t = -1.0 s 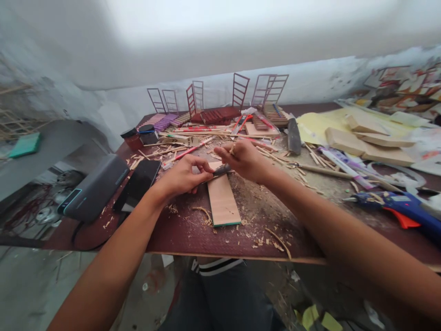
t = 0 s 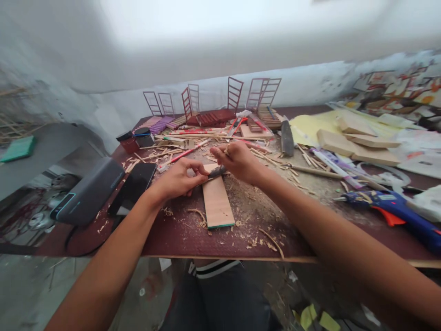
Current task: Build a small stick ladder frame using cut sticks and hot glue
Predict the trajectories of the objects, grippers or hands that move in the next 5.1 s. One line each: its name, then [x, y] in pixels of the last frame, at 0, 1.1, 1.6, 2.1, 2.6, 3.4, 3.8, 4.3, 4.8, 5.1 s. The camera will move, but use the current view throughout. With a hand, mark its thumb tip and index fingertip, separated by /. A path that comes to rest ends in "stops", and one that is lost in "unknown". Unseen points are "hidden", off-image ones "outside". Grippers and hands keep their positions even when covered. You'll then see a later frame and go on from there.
dark metal carving knife: [209, 177] [211, 171] [216, 172] [209, 172] [213, 170] [207, 164] [206, 177] stops
thin wooden stick: [225, 154] [230, 157] [233, 150] [224, 154] [226, 150] [234, 147] [221, 155] [215, 156] stops
left hand: [207, 178]/[204, 182] [227, 184]/[223, 167] [220, 176]/[220, 170] [210, 171]/[215, 174] [210, 172]/[213, 177] [205, 167]/[208, 167] [205, 175]/[207, 179] stops
right hand: [206, 152]/[221, 167] [221, 126]/[228, 156] [224, 125]/[227, 155] [208, 146]/[222, 166] [209, 146]/[224, 164] [219, 132]/[224, 157] [200, 152]/[218, 169] [197, 150]/[215, 169] stops

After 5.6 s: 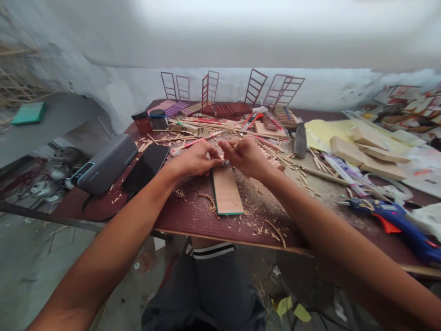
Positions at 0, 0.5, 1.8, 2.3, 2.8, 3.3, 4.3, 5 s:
dark metal carving knife: [220, 165] [221, 162] [221, 163] [222, 164] [222, 165] [222, 162] [227, 159] [187, 162]
thin wooden stick: [234, 147] [237, 143] [237, 144] [235, 144] [235, 147] [243, 143] [258, 141] [269, 129]
left hand: [223, 162]/[219, 167] [223, 162]/[219, 168] [223, 162]/[219, 167] [222, 163]/[219, 167] [224, 164]/[220, 168] [221, 162]/[217, 167] [244, 163]/[241, 164] [233, 155]/[236, 152]
right hand: [217, 140]/[231, 158] [217, 140]/[232, 158] [219, 139]/[234, 158] [219, 140]/[234, 158] [221, 140]/[236, 159] [225, 136]/[239, 157] [255, 115]/[250, 146] [283, 93]/[273, 125]

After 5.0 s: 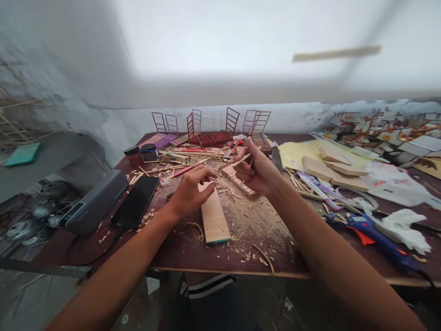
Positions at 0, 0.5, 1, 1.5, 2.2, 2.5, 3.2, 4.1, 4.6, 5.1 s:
dark metal carving knife: [172, 195] [185, 190] [185, 190] [195, 184] [206, 190] [202, 193] [194, 198] [191, 202] [194, 198] [199, 197]
thin wooden stick: [240, 161] [232, 166] [234, 164] [235, 165] [225, 172] [222, 175] [210, 179] [208, 180] [212, 174] [219, 168]
left hand: [215, 183]/[217, 181] [234, 197]/[227, 199] [226, 194]/[221, 199] [192, 187]/[192, 185] [204, 189]/[206, 193] [205, 194]/[204, 188] [201, 192]/[202, 189] [200, 192]/[200, 191] [200, 193]/[198, 195] [204, 196]/[201, 199]
right hand: [245, 133]/[242, 157] [239, 137]/[234, 163] [244, 136]/[236, 162] [228, 152]/[222, 172] [212, 169]/[220, 185] [208, 173]/[217, 188] [196, 182]/[211, 193] [203, 180]/[216, 191] [207, 178]/[216, 189] [212, 176]/[221, 187]

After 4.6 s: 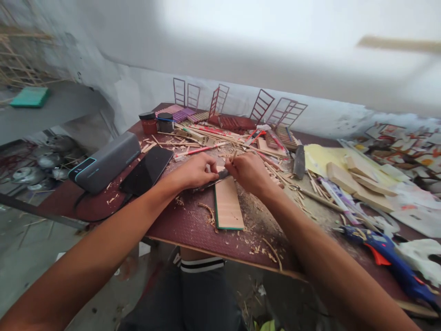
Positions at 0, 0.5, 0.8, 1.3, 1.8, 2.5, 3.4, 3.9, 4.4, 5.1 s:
thin wooden stick: [232, 159] [241, 154] [249, 151] [229, 163] [234, 158] [234, 160] [238, 156] [228, 158] [239, 157] [227, 163]
left hand: [217, 176]/[214, 177] [221, 180]/[217, 182] [219, 179]/[216, 181] [221, 179]/[216, 184] [220, 181]/[219, 182] [222, 185]/[212, 184] stops
right hand: [226, 162]/[233, 175] [232, 161]/[237, 175] [244, 148]/[248, 169] [225, 164]/[231, 177] [229, 163]/[233, 174] [227, 162]/[232, 175] [230, 161]/[234, 174] [226, 161]/[231, 173] [229, 159]/[235, 174] [225, 164]/[231, 177]

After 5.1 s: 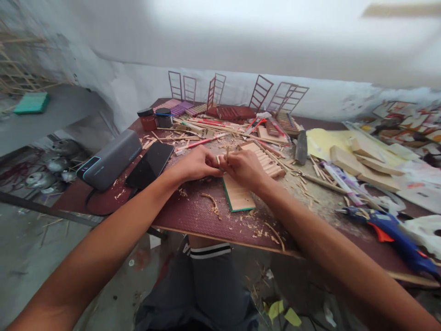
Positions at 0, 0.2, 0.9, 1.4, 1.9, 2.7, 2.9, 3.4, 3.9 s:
dark metal carving knife: [220, 173] [222, 170] [225, 167] [224, 165] [222, 167] [222, 167] [225, 164] stops
thin wooden stick: [227, 154] [234, 154] [232, 149] [254, 147] [259, 148] [256, 147] [257, 142] [246, 149] [242, 145]
left hand: [223, 175]/[216, 176] [223, 175]/[217, 176] [225, 175]/[218, 175] [225, 163]/[216, 167] [175, 155]/[173, 144] [176, 153]/[176, 137] [211, 165]/[208, 158] [231, 170]/[228, 170] [230, 170]/[228, 173]
right hand: [225, 156]/[232, 169] [226, 155]/[234, 168] [227, 156]/[234, 168] [239, 140]/[252, 165] [244, 142]/[257, 169] [240, 143]/[251, 167] [243, 137]/[256, 161] [234, 148]/[247, 165] [234, 152]/[241, 165]

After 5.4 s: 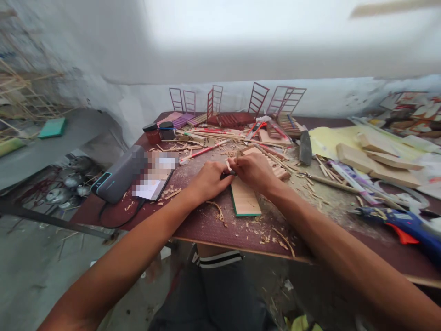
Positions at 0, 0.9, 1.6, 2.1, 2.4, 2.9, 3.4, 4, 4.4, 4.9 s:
dark metal carving knife: [225, 175] [225, 176] [232, 173] [237, 174] [237, 174] [237, 174] [232, 173] stops
thin wooden stick: [235, 159] [236, 162] [258, 145] [258, 156] [257, 161] [248, 167] [247, 151] [247, 151] [242, 154] [247, 151]
left hand: [233, 177]/[231, 182] [234, 178]/[233, 181] [237, 176]/[231, 171] [258, 192]/[256, 139] [257, 193]/[256, 135] [244, 186]/[258, 141] [230, 179]/[234, 179] [235, 179]/[236, 184] stops
right hand: [234, 158]/[243, 172] [235, 160]/[243, 173] [243, 138]/[258, 164] [244, 148]/[262, 173] [239, 161]/[264, 180] [240, 154]/[244, 169] [237, 143]/[245, 164] [238, 141]/[246, 166] [234, 136]/[242, 162] [237, 137]/[247, 162]

